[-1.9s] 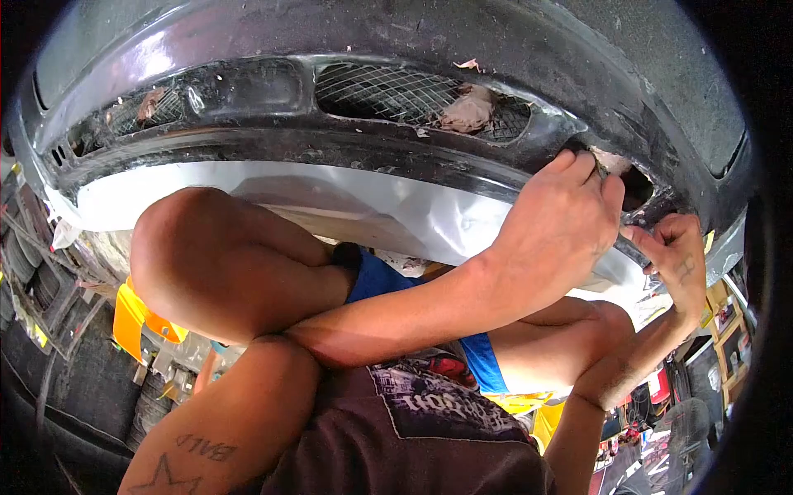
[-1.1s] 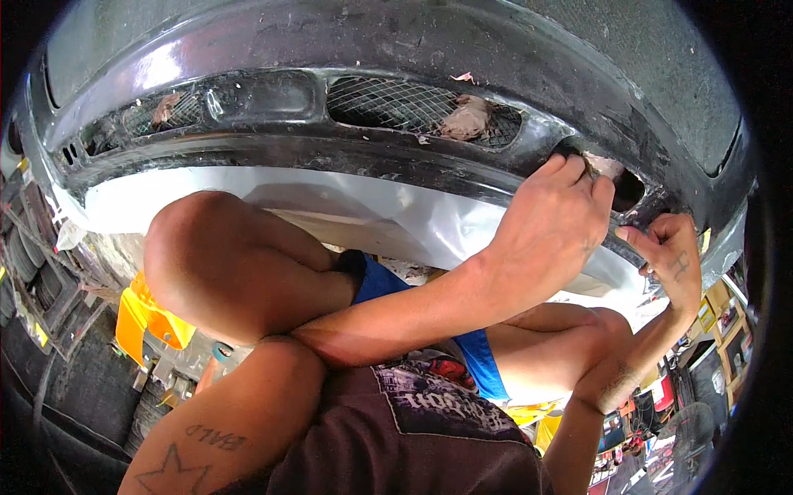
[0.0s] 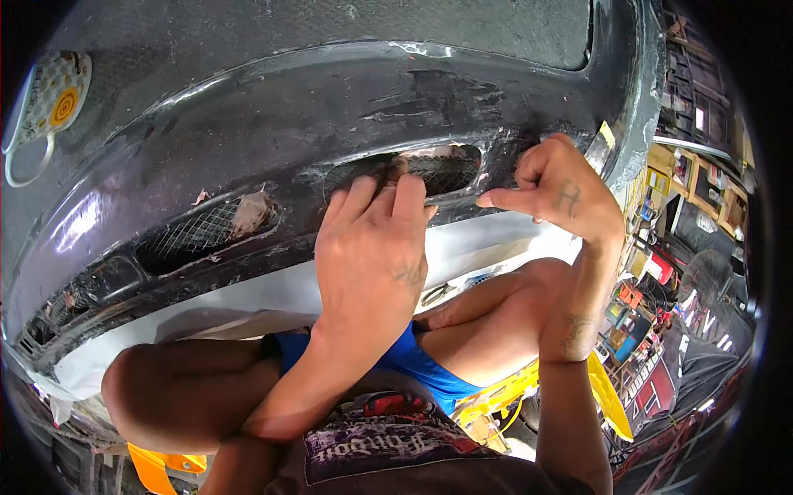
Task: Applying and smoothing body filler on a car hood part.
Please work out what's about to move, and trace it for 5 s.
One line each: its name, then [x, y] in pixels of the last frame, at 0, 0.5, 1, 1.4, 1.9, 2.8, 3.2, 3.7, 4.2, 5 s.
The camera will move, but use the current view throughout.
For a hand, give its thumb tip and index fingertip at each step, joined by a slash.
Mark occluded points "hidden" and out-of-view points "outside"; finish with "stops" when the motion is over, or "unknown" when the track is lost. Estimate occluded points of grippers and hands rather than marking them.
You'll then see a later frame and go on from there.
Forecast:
left hand: [423, 213]/[417, 193] [418, 212]/[412, 179] [413, 209]/[409, 188] [412, 207]/[402, 192] [407, 210]/[402, 184] [407, 208]/[424, 166] [406, 211]/[426, 166] [409, 211]/[408, 178] [412, 211]/[407, 180] [416, 211]/[408, 191]
right hand: [489, 199]/[537, 205] [486, 199]/[537, 199] [487, 198]/[532, 193] [483, 196]/[519, 183] [485, 194]/[516, 178] [485, 196]/[512, 173] [484, 199]/[518, 182] [484, 200]/[528, 197] [488, 200]/[525, 195] [489, 202]/[521, 191]

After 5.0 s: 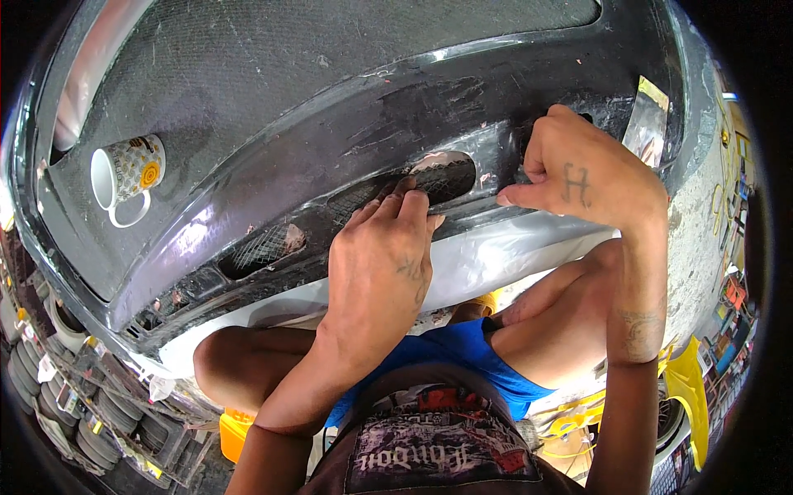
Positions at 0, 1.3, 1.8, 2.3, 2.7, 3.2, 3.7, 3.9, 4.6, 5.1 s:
left hand: [434, 218]/[422, 200] [435, 218]/[429, 184] [434, 218]/[426, 196] [431, 216]/[408, 207] [422, 207]/[397, 197] [425, 209]/[400, 205] [427, 210]/[401, 204] stops
right hand: [517, 199]/[554, 182] [515, 194]/[546, 177] [513, 198]/[544, 173] [473, 195]/[479, 173] [468, 188]/[475, 163] [471, 189]/[479, 164] [471, 188]/[481, 166] [472, 189]/[483, 166] [474, 190]/[483, 167] [475, 188]/[488, 175]

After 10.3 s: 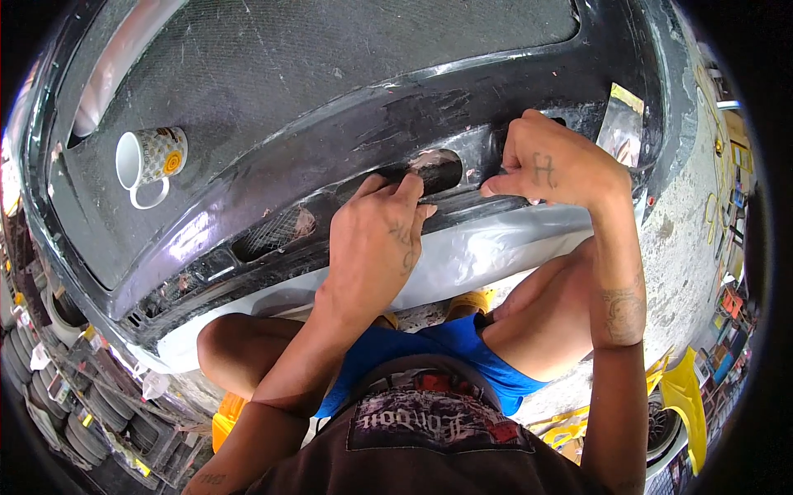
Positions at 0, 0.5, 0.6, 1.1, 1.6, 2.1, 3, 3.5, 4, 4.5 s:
left hand: [429, 211]/[418, 182] [428, 209]/[419, 183] [427, 207]/[420, 183] [429, 206]/[430, 179] [426, 208]/[425, 183] [429, 206]/[412, 194] [422, 208]/[402, 195] [421, 210]/[394, 201] stops
right hand: [493, 190]/[532, 182] [496, 198]/[524, 175] [495, 196]/[522, 173] [498, 198]/[520, 174] [489, 178]/[521, 178] [490, 176]/[522, 178] [496, 197]/[519, 182] [493, 198]/[513, 176] [492, 182]/[518, 180] [490, 184]/[518, 183]

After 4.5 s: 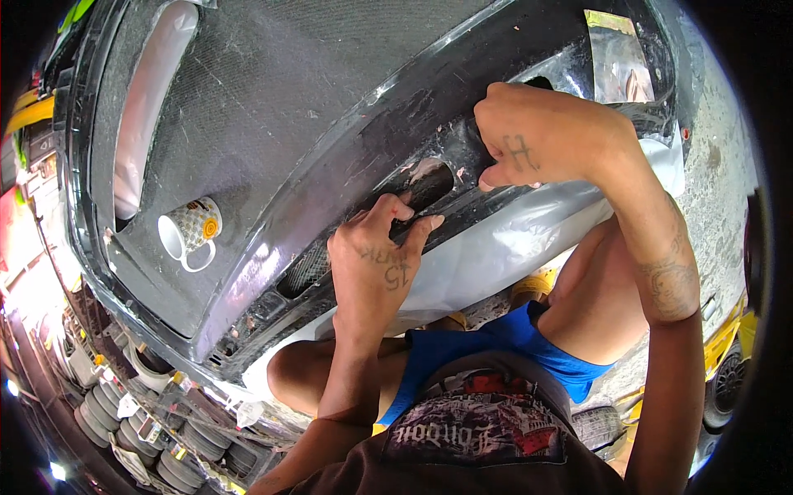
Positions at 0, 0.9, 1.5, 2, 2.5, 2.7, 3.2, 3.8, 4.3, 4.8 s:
left hand: [431, 219]/[403, 217] [437, 219]/[410, 213] [438, 220]/[409, 209] [438, 220]/[407, 207] [433, 221]/[406, 207] [431, 221]/[407, 208] [428, 221]/[409, 207] [429, 222]/[409, 205] [400, 277]/[381, 259] [402, 364]/[396, 343]
right hand: [494, 173]/[524, 162] [495, 174]/[543, 165] [495, 174]/[539, 161] [497, 179]/[535, 154] [503, 180]/[536, 158] [503, 177]/[533, 154] [507, 177]/[530, 151] [504, 178]/[532, 156] [532, 163]/[551, 135] [641, 60]/[653, 55]

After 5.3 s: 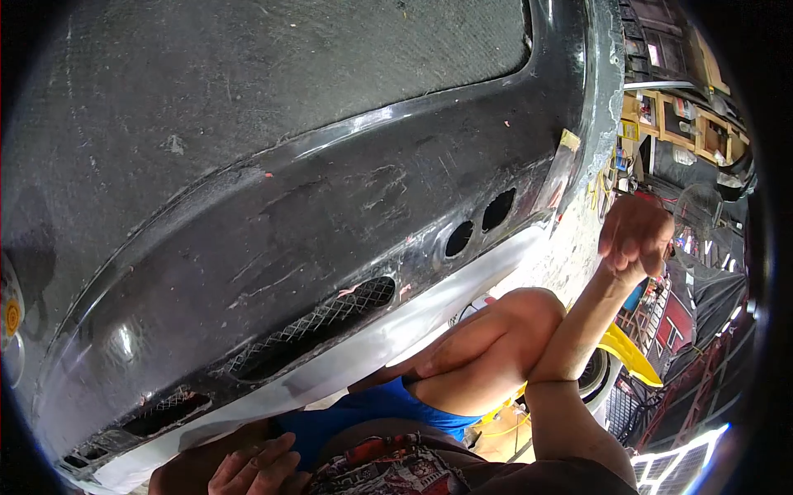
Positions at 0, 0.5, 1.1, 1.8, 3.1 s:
left hand: [293, 479]/[291, 464] outside/[282, 448] [307, 481]/[268, 405] [299, 432]/[278, 382] outside/[264, 431]
right hand: [652, 243]/[641, 248] [658, 317]/[647, 300] [494, 291]/[504, 223] [480, 270]/[481, 241] [502, 279]/[502, 234]

